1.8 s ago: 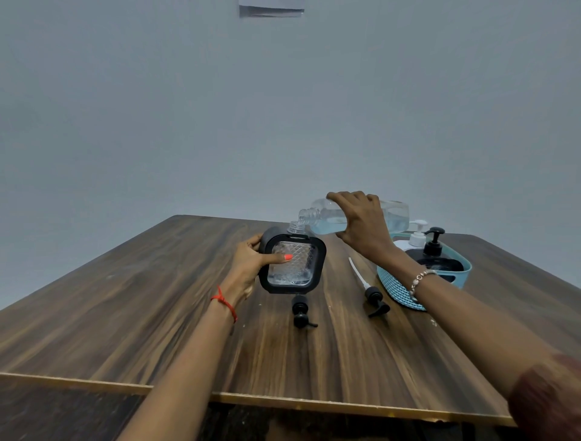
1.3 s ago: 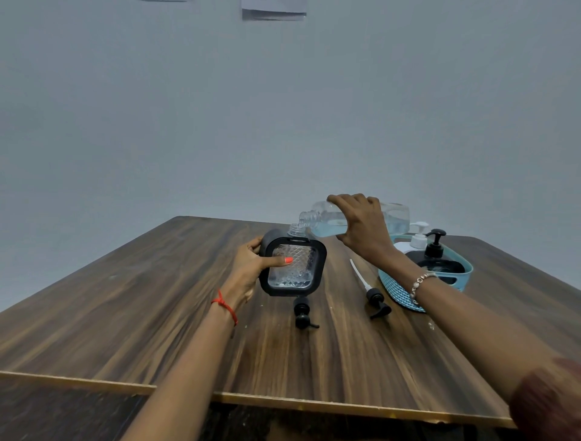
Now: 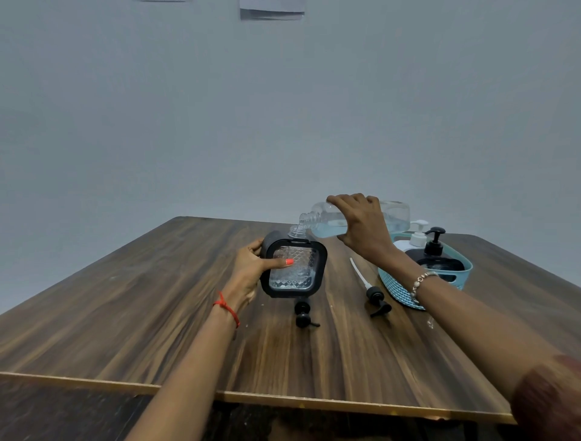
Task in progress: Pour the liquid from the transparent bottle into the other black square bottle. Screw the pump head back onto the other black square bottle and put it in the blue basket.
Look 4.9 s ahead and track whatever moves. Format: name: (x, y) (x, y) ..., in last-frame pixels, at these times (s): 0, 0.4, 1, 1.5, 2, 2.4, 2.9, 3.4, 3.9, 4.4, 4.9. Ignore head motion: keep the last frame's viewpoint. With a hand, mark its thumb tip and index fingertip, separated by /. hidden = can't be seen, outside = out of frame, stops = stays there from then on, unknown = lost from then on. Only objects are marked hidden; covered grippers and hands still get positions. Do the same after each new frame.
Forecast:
black square bottle with clear window: (294, 267) (295, 268) (295, 267) (287, 265) (285, 263) (283, 261) (281, 256) (290, 254) (300, 253) stops
tall transparent bottle: (357, 218) (359, 220) (347, 221) (339, 240) (342, 255) (354, 260) stops
black pump head with short tube: (303, 313) (303, 313) (303, 313) (303, 313) (303, 313) (303, 313) (298, 306) (344, 148) (320, 177) (306, 208) (308, 211)
left hand: (291, 266)/(282, 243) (293, 267)/(283, 243) (292, 267)/(283, 244) (283, 266)/(276, 244) (281, 263)/(273, 242) (280, 261)/(271, 239) (277, 256)/(269, 235) (286, 255)/(279, 236) (296, 253)/(290, 232) (297, 252)/(291, 229) (301, 253)/(293, 232)
right hand: (343, 233)/(330, 202) (343, 235)/(331, 203) (324, 235)/(329, 199) (327, 236)/(340, 215) (334, 250)/(346, 221) (336, 267)/(331, 263) (308, 302)/(292, 291) (334, 160)/(333, 155) (312, 189)/(310, 184) (304, 208)/(302, 205) (303, 213)/(306, 201)

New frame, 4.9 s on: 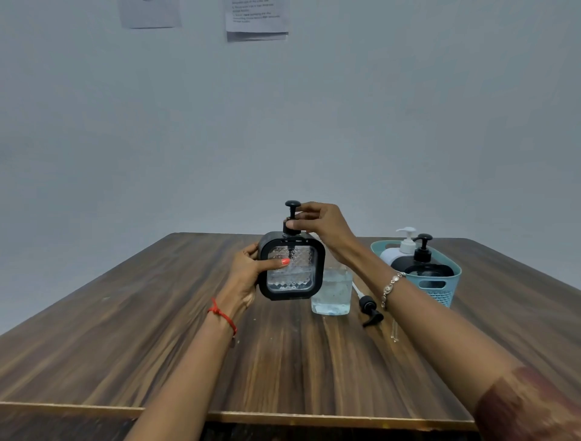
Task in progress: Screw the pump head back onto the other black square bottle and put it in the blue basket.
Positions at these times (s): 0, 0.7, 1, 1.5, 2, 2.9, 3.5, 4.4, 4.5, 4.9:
black square bottle with clear window: (291, 266) (288, 265) (289, 268) (291, 270) (285, 271) (295, 274) (322, 276) (413, 197) (410, 196) (402, 208)
black pump head with short tube: (292, 225) (290, 223) (288, 226) (292, 228) (284, 228) (295, 230) (325, 231) (422, 157) (418, 158) (407, 176)
left hand: (289, 266)/(280, 245) (285, 265)/(277, 244) (287, 268)/(278, 247) (290, 270)/(280, 249) (283, 270)/(274, 248) (295, 273)/(285, 252) (323, 275)/(311, 252) (413, 185)/(399, 171) (409, 185)/(398, 172) (400, 198)/(394, 188)
right hand: (288, 227)/(291, 215) (291, 231)/(285, 219) (275, 230)/(289, 232) (278, 232)/(300, 239) (271, 234)/(275, 231) (296, 211)/(307, 219) (315, 217)/(329, 218) (437, 177)/(427, 162) (432, 177)/(423, 164) (418, 194)/(412, 180)

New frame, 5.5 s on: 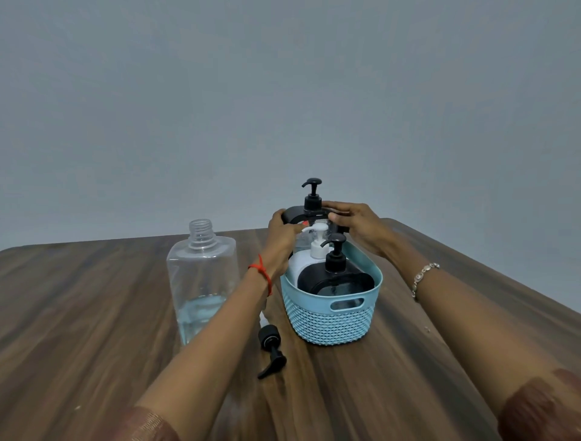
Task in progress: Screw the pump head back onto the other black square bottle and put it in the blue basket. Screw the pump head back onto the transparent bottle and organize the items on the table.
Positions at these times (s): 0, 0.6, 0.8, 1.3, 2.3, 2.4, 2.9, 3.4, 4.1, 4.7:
black square bottle with clear window: (311, 227) (314, 247) (309, 249) (300, 248) stops
tall transparent bottle: (204, 287) (204, 287) (204, 287) (204, 287) (204, 287) (204, 287) (204, 287) (212, 299) stops
black pump head with short tube: (313, 198) (317, 217) (312, 224) (312, 229) stops
black pump head with long tube: (269, 336) (269, 336) (269, 336) (269, 336) (269, 336) (271, 339) (278, 175) (246, 33) (206, 215) (205, 219)
left hand: (306, 226)/(300, 212) (311, 245)/(311, 249) (302, 244)/(303, 253) (302, 248)/(304, 252) (215, 316)/(217, 335) (196, 320)/(202, 335) (196, 284)/(168, 263) (209, 267)/(188, 240) (216, 271)/(182, 233) (216, 269)/(187, 235)
right hand: (329, 219)/(318, 204) (334, 239)/(324, 238) (335, 242)/(341, 254) (344, 247)/(333, 248) (272, 349)/(257, 337) (262, 357)/(258, 346) (253, 181)/(256, 174) (211, 7)/(217, 28) (173, 222)/(206, 229) (179, 232)/(186, 218)

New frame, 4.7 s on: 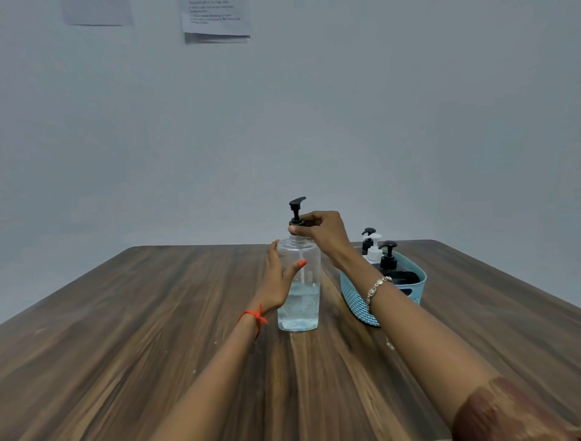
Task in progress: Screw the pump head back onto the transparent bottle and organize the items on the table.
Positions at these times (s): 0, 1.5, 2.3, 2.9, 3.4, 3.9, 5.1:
right hand: (288, 232)/(293, 223) (294, 221)/(300, 225) (293, 225)/(291, 222) (282, 229)/(297, 225) (283, 230)/(291, 226) (284, 230)/(294, 224) (298, 202)/(297, 203)

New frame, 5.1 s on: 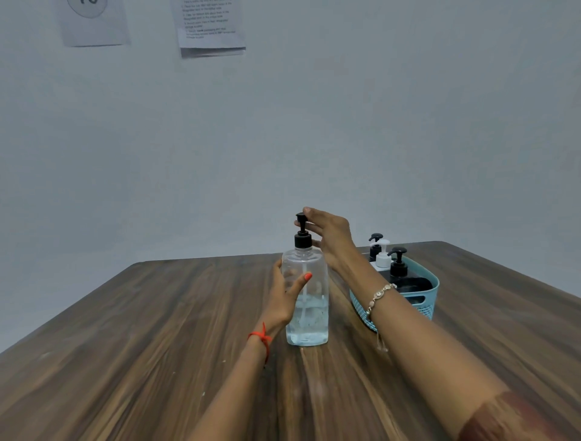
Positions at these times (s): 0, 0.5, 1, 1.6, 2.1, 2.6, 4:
tall transparent bottle: (306, 296) (306, 296) (307, 287) (355, 183) (377, 223) (376, 233) (375, 245)
black pump head with long tube: (302, 239) (302, 239) (306, 224) (355, 125) (378, 189) (376, 201) (375, 208)
blue woven plastic basket: (399, 300) (399, 300) (399, 300) (399, 300) (399, 300) (399, 300) (290, 323)
left hand: (310, 272)/(295, 255) (308, 273)/(287, 255) (295, 292)/(296, 282) (341, 187)/(337, 175) (368, 230)/(363, 218) (370, 241)/(364, 231) (254, 311)/(268, 308)
right hand: (303, 211)/(301, 212) (309, 234)/(317, 236) (313, 285)/(314, 271) (374, 189)/(369, 169) (385, 221)/(387, 215) (379, 223)/(377, 227) (319, 294)/(307, 297)

